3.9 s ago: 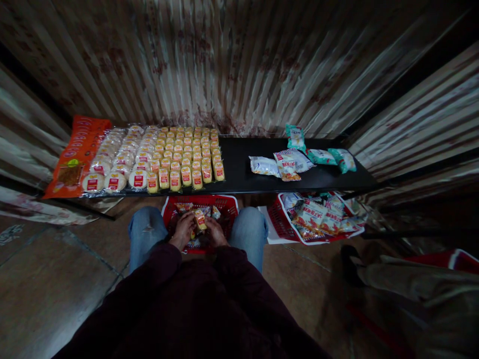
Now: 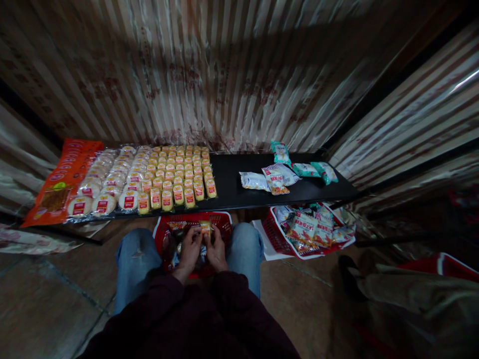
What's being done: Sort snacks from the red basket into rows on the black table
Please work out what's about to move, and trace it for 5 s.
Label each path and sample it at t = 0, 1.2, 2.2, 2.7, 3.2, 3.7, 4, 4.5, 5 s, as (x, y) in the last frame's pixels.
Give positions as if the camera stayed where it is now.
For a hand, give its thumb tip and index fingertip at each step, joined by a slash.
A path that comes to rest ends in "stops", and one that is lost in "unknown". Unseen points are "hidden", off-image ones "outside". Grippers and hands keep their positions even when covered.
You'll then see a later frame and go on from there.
small yellow wrapped cake with red label: (205, 228) (216, 193) (213, 192) (211, 188) (210, 187) (210, 187) (212, 190) (210, 195) (210, 195)
left hand: (201, 235)/(202, 231) (213, 205)/(218, 193) (211, 207)/(216, 195) (211, 205)/(213, 195) (210, 204)/(212, 194) (210, 206)/(212, 195) (210, 211)/(213, 199) (206, 236)/(211, 227) (183, 256)/(189, 254)
right hand: (207, 234)/(210, 225) (217, 195)/(217, 190) (219, 191)/(217, 185) (217, 177)/(215, 172) (217, 177)/(215, 174) (217, 180)/(213, 177) (221, 186)/(219, 182) (224, 205)/(220, 201) (192, 248)/(189, 251)

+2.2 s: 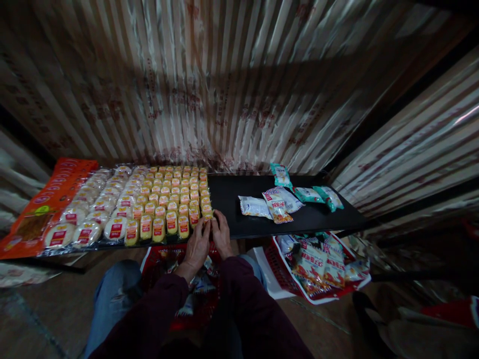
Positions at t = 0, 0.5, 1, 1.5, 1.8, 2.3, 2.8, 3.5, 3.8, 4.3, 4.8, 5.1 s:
left hand: (206, 237)/(212, 222) (206, 234)/(208, 222) (204, 234)/(207, 222) (205, 235)/(208, 222) (204, 241)/(208, 227) (199, 272)/(206, 260) (173, 295)/(180, 291) (172, 292)/(173, 293) (177, 296)/(179, 294) (170, 283)/(173, 281) (173, 268)/(173, 268) (176, 265)/(176, 266)
right hand: (215, 219)/(214, 211) (214, 202)/(212, 195) (213, 202)/(212, 197) (213, 207)/(210, 201) (217, 213)/(216, 207) (220, 236)/(216, 230) (183, 285)/(180, 289) (186, 291)/(180, 291) (187, 292)/(180, 292) (188, 282)/(183, 284) (183, 280)/(184, 284) (187, 276)/(183, 279)

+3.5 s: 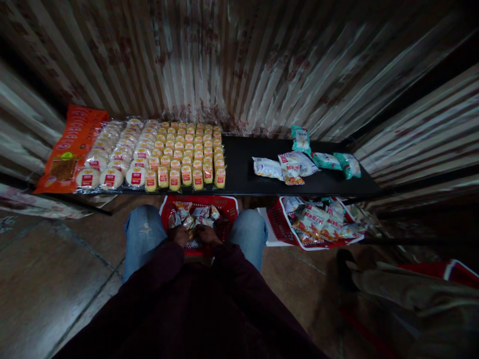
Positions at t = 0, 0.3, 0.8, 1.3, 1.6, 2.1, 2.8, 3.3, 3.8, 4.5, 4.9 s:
small yellow wrapped cake with red label: (189, 224) (189, 224) (190, 227) (193, 224) (196, 223) (197, 223) (197, 221) (196, 223) (194, 224) (196, 227) (200, 223)
left hand: (187, 233)/(188, 234) (192, 235)/(194, 235) (186, 226)/(189, 225) (189, 215)/(188, 215) (192, 213)/(191, 214) (193, 213)/(192, 213) (196, 214)/(193, 214) (192, 217)/(192, 216) (192, 216)/(193, 218) unknown
right hand: (200, 233)/(194, 233) (200, 234)/(194, 233) (201, 227)/(197, 228) (198, 224)/(198, 227) (201, 222)/(197, 224) (200, 221)/(196, 223) (201, 223)/(203, 220) (203, 223)/(202, 219) (202, 222)/(201, 221) (197, 229)/(198, 222) (204, 223)/(204, 220)

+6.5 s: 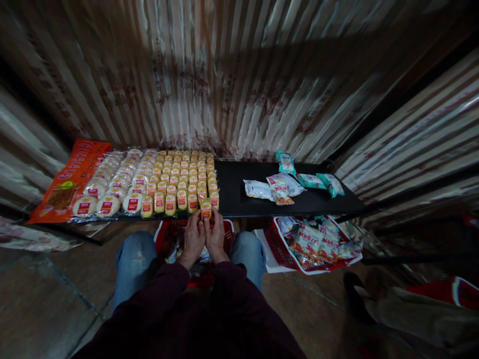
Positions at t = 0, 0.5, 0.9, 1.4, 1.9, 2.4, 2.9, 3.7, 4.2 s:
small yellow wrapped cake with red label: (206, 209) (206, 206) (206, 204) (205, 202) (203, 200) (204, 200) (204, 196) stops
left hand: (201, 221)/(202, 211) (202, 218)/(203, 209) (203, 213)/(203, 205) (201, 213)/(202, 204) (201, 217)/(206, 208) (203, 215)/(206, 206) (202, 211)/(207, 203) (202, 211)/(207, 201) (202, 209)/(207, 199)
right hand: (208, 219)/(212, 207) (209, 216)/(212, 205) (209, 211)/(211, 202) (207, 209)/(210, 201) (208, 208)/(210, 201) (213, 204)/(215, 197) (215, 194)/(221, 185) (215, 193)/(218, 185) (216, 191)/(215, 187)

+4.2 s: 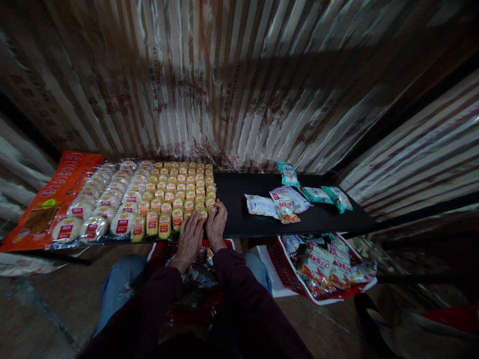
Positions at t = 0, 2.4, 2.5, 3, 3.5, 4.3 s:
small yellow wrapped cake with red label: hidden hidden (183, 273) (181, 275) (183, 277) (184, 286)

